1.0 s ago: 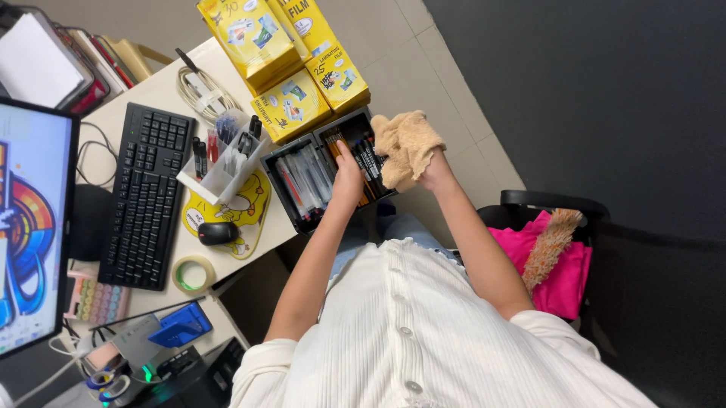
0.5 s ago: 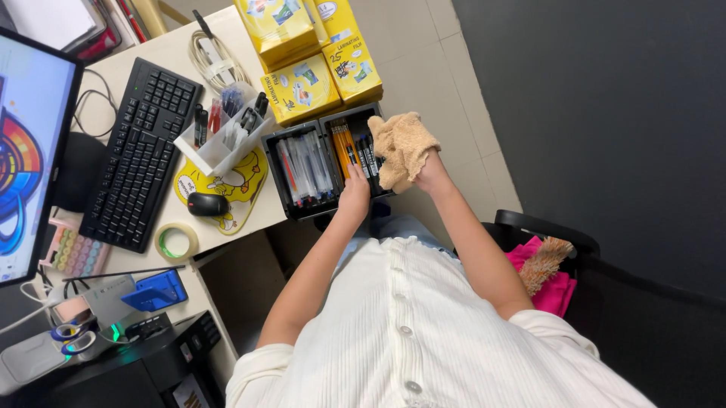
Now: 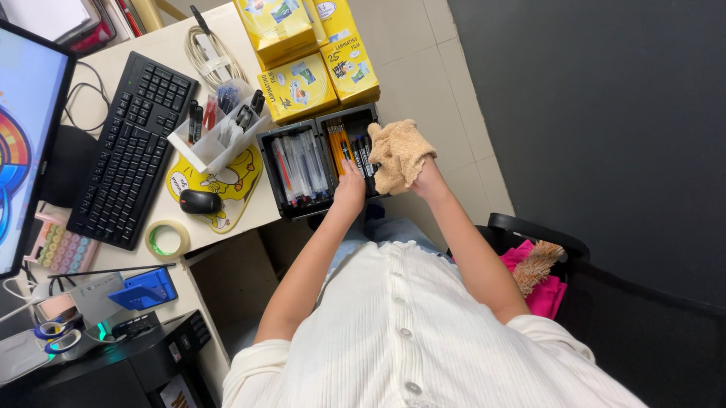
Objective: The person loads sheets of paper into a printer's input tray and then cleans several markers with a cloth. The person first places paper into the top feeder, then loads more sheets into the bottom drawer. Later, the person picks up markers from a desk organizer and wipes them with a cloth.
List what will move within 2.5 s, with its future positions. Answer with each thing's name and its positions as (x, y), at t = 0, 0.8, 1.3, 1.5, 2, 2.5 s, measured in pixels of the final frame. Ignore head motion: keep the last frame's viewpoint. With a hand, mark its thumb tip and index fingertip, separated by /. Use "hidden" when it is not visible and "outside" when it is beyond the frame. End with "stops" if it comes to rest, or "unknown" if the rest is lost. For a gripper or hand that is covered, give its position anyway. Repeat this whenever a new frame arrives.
beige cloth: (398, 155) (273, 157) (244, 158) (241, 163) (234, 128) (241, 152)
black marker: (194, 120) (194, 120) (190, 119) (171, 152) (230, 173) (216, 124)
left hand: (353, 188)/(348, 159) (215, 134)/(199, 116) (194, 121)/(178, 106) (177, 147)/(167, 143) (216, 198)/(201, 184) (205, 176)/(191, 133)
right hand: (406, 141)/(395, 135) (289, 126)/(253, 130) (258, 129)/(228, 128) (246, 139)/(226, 132) (240, 110)/(223, 105) (223, 134)/(216, 130)

